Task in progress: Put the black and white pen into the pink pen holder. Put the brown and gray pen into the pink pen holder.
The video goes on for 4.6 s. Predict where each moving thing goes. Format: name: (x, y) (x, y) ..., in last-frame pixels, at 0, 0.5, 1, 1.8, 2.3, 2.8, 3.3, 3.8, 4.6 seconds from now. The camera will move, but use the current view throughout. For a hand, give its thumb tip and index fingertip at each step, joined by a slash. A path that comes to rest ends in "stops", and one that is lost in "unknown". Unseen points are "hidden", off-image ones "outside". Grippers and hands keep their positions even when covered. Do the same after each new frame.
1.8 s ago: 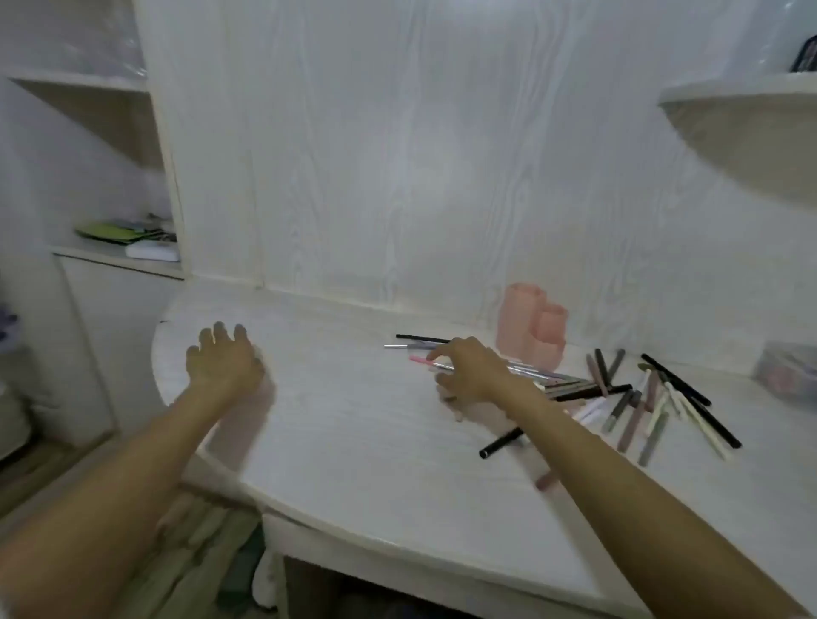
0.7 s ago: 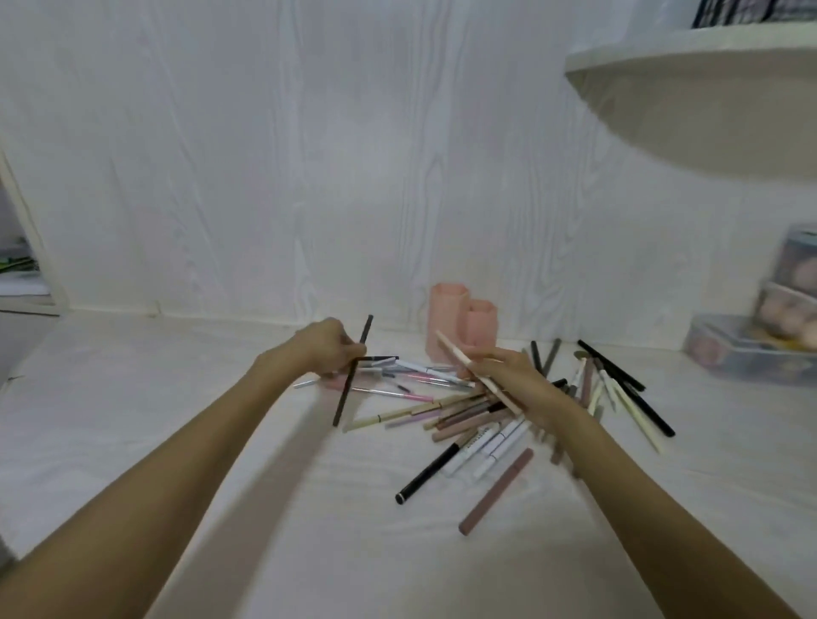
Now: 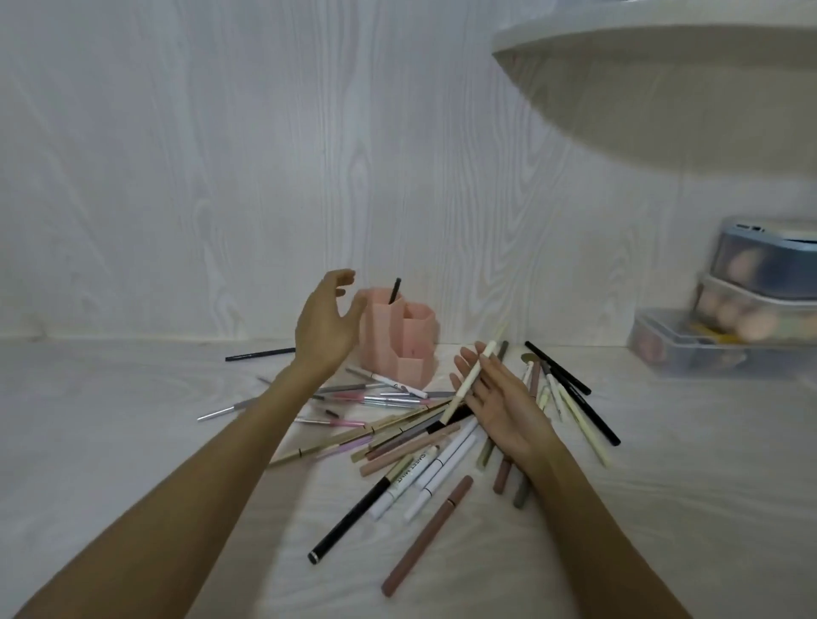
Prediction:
slim cream pen: (472, 376) (444, 315) (379, 259) (363, 285) stops
thin black pen: (262, 355) (262, 355) (281, 364) (289, 307) (375, 276) (393, 293) stops
slim gold pen: (402, 434) (402, 434) (402, 434) (402, 434) (389, 419) (397, 397) (422, 242) (381, 297) hidden
slim pale gold pen: (329, 444) (329, 444) (329, 444) (329, 444) (329, 444) (333, 428) (338, 414) (327, 418) (292, 281)
left hand: (365, 289)/(353, 273) (270, 360)/(276, 337) (283, 360)/(290, 360) (285, 319)/(286, 305) (385, 283)/(378, 281) (330, 440)/(311, 434) (334, 416)/(319, 418) (320, 424)/(309, 419) (266, 261)/(247, 250)
right hand: (480, 358)/(468, 344) (451, 295)/(482, 262) (379, 250)/(402, 212) (392, 422)/(381, 413) (395, 422)/(383, 407) (391, 404)/(384, 388) (415, 240)/(481, 195) (396, 313)/(384, 296) (393, 437)/(387, 422)

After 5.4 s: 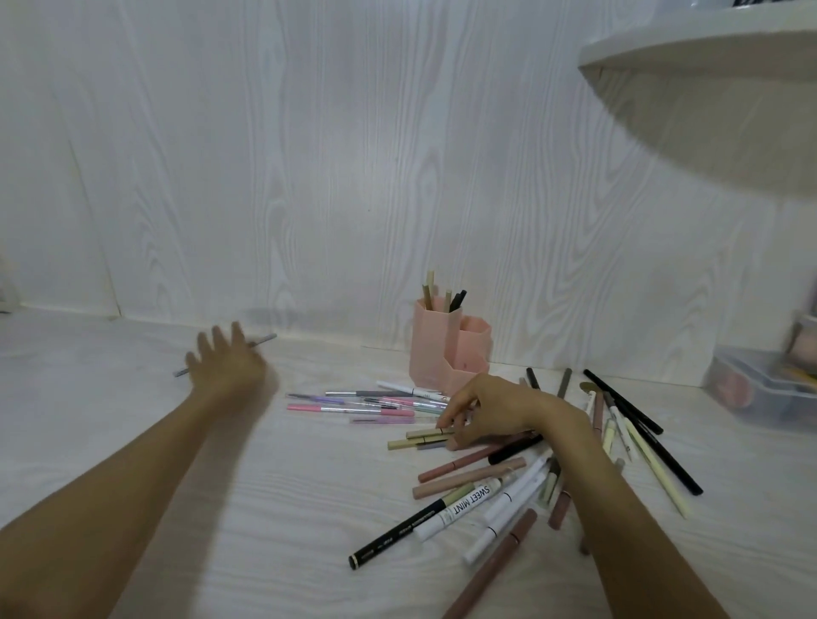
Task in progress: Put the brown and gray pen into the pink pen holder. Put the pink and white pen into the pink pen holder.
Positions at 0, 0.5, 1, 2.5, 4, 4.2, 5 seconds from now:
slim tan pen: (447, 431) (472, 374) (495, 251) (449, 297) hidden hidden hidden
thin gray pen: (230, 355) (300, 380) (337, 391) (308, 273) hidden hidden hidden
slim gold pen with black ring: (434, 440) (434, 440) (434, 440) (434, 440) hidden hidden (424, 415)
left hand: (250, 353)/(232, 333) (281, 384)/(288, 380) (317, 381)/(312, 396) (261, 274)/(264, 274) (392, 467)/(380, 411) stops
right hand: (444, 445)/(434, 429) (458, 362)/(451, 350) (514, 236)/(553, 200) (409, 412)/(411, 410) (420, 400)/(431, 405) (427, 401)/(437, 416) (452, 412)/(450, 410)

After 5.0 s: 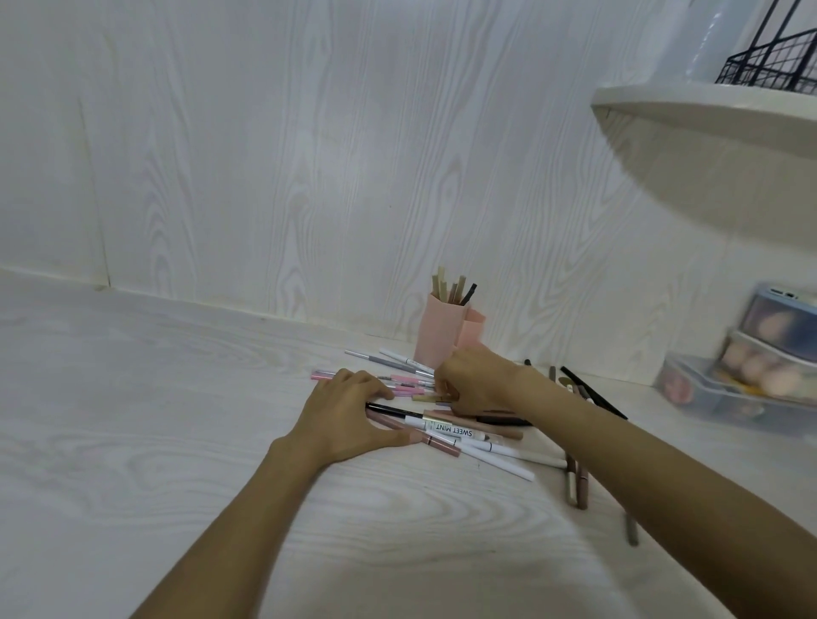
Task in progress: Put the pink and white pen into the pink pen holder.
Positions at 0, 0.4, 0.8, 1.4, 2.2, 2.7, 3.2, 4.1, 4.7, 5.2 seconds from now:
slim gold pen with black ring: (444, 398) (473, 283) (470, 253) (456, 292) hidden hidden hidden hidden hidden hidden
pink and silver brush pen: hidden hidden (395, 393) (380, 392) (439, 246) (455, 283) (453, 290) hidden hidden hidden
thick mauve-brown pen: (414, 435) (414, 435) (414, 435) (414, 435) (414, 435) (414, 435) (377, 511) (498, 307) (490, 317) (490, 317)
white Sweet Mint pen: (449, 430) (449, 430) (449, 430) (449, 430) (449, 430) (449, 430) (449, 430) (449, 430) (464, 413) (528, 321)
black pen with gold cap: (398, 412) (398, 412) (398, 412) (398, 412) (398, 412) (398, 412) (398, 412) (398, 412) (399, 433) (378, 406)
left hand: (423, 440)/(398, 396) (388, 377)/(382, 392) (377, 379)/(373, 377) (381, 388)/(379, 388) (420, 197)/(409, 196) (457, 302)/(450, 285) (389, 524)/(395, 508) (495, 303)/(498, 286) (434, 446)/(423, 408) (392, 409)/(401, 399)
right hand: (461, 397)/(458, 396) (475, 277)/(478, 243) (475, 248)/(497, 208) (490, 319)/(477, 309) (427, 437)/(425, 408) (430, 435)/(429, 411) (441, 432)/(439, 408) (462, 413)/(454, 402) (460, 414)/(449, 393) (529, 318)/(551, 296)

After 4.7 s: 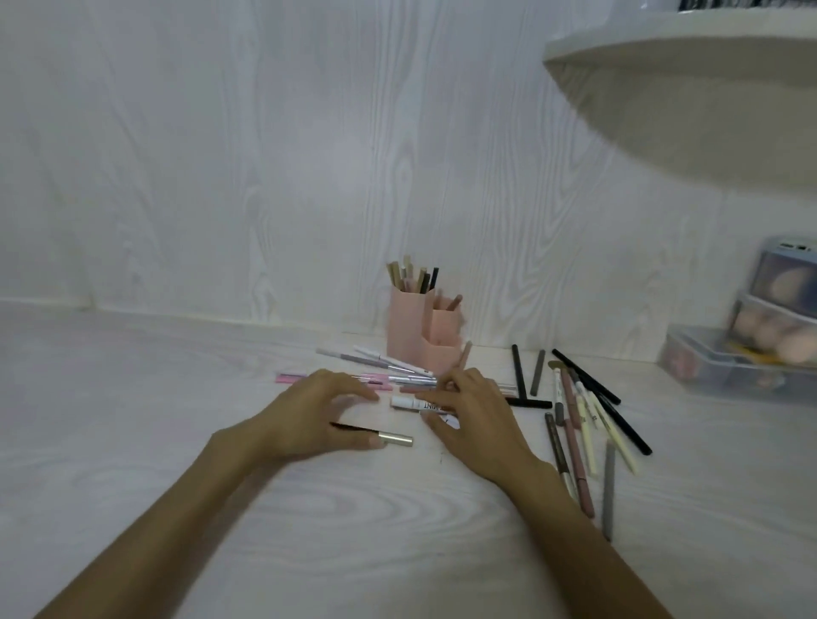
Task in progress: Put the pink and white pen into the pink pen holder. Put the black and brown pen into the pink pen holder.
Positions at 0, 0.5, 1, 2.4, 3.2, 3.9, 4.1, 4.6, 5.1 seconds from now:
white Sweet Mint pen: (428, 406) (483, 303) (430, 317) hidden (448, 296) stops
white pen with black ring: (479, 441) (479, 441) (479, 441) (444, 315) (452, 330) stops
white pen with black ring: (431, 447) (431, 447) (431, 447) (431, 447) (405, 418) (441, 286) (443, 294) hidden hidden
black pen with gold cap: (357, 431) (342, 405) (340, 395) (364, 390) (365, 397) (353, 396) (362, 399) (357, 389) (346, 235)
left hand: (384, 444)/(382, 404) (350, 408)/(362, 396) (312, 386)/(316, 376) (356, 388)/(355, 378) (381, 400)/(383, 398) (321, 382)/(340, 373) (341, 393)/(362, 382) (355, 391)/(353, 390) (353, 237)/(354, 241)
right hand: (424, 408)/(412, 387) (483, 299)/(506, 274) (435, 315)/(441, 278) (447, 286)/(451, 270) (400, 428)/(399, 420) (440, 279)/(445, 262) (454, 287)/(451, 269) (439, 409)/(435, 398) (441, 405)/(437, 395)

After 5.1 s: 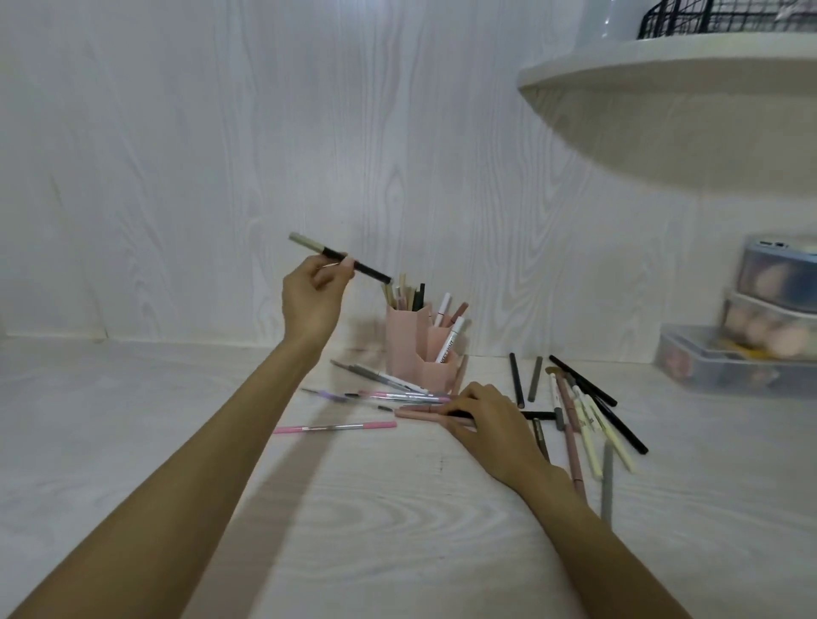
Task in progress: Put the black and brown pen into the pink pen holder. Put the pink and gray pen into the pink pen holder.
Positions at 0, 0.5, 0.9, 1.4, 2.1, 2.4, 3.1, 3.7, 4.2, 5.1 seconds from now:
black pen with gold cap: (341, 258) (443, 273) (447, 293) (453, 314) stops
peach pink pen: (440, 419) (440, 419) (440, 419) (440, 418) (495, 305) (453, 283) (438, 312) (438, 312) (438, 312) hidden
pink and silver pen: (332, 428) (332, 428) (332, 428) (349, 427) (367, 419) (361, 410) (341, 410) (330, 333) (383, 269) (402, 300)
dark brown pen with silver cap: (540, 440) (540, 440) (540, 440) (540, 440) (540, 440) (540, 440) (540, 440) (451, 420) (449, 419) (457, 429)
lilac pen with clear cap: (334, 396) (334, 396) (334, 396) (334, 396) (334, 396) (334, 396) (334, 396) (334, 396) (334, 396) (345, 419)
left hand: (348, 259)/(349, 262) (449, 277)/(439, 218) (447, 304)/(436, 306) (362, 427)/(345, 419) (339, 423)/(357, 408) (319, 406)/(330, 397) (312, 406)/(290, 406) (300, 317)/(298, 307) (381, 234)/(371, 232) (340, 425)/(336, 419)
right hand: (441, 414)/(437, 405) (440, 414)/(437, 405) (438, 413)/(438, 403) (437, 417)/(435, 404) (493, 304)/(540, 262) (454, 281)/(474, 236) (451, 410)/(483, 410) (446, 421)/(437, 407) (446, 417)/(436, 403) (479, 437)/(484, 434)

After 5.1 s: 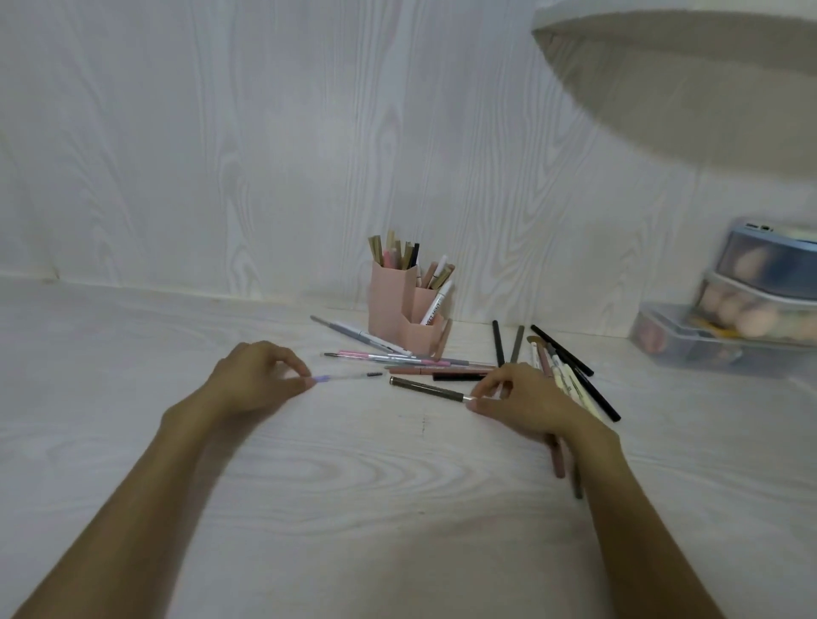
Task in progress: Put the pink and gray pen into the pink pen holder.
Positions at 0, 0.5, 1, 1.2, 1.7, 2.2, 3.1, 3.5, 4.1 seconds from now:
dark brown pen with silver cap: (440, 392) (468, 247) (430, 275) (441, 276) (441, 276) (441, 276) (441, 276) hidden hidden
lilac pen with clear cap: (325, 378) (351, 371) (346, 370) (346, 373) (323, 270) (381, 244) hidden hidden hidden
dusty rose pen: (437, 371) (437, 371) (437, 371) (437, 371) (437, 371) (437, 371) (441, 355) (456, 220) (405, 271)
thick black pen: (470, 376) (470, 376) (470, 376) (470, 376) (483, 382) (468, 390) (465, 397) (398, 369) (368, 353)
left hand: (323, 382)/(318, 376) (332, 372)/(329, 363) (308, 366)/(317, 350) (316, 365)/(313, 367) (301, 249)/(278, 234) (394, 221)/(384, 213) (440, 395)/(435, 384) (351, 361)/(355, 354) (320, 330)/(325, 321)
right hand: (464, 401)/(468, 398) (490, 236)/(515, 222) (435, 259)/(426, 245) (432, 333)/(421, 331) (425, 373)/(422, 367) (486, 348)/(459, 351) (438, 353)/(434, 353) (463, 219)/(499, 165) (397, 246)/(392, 247)

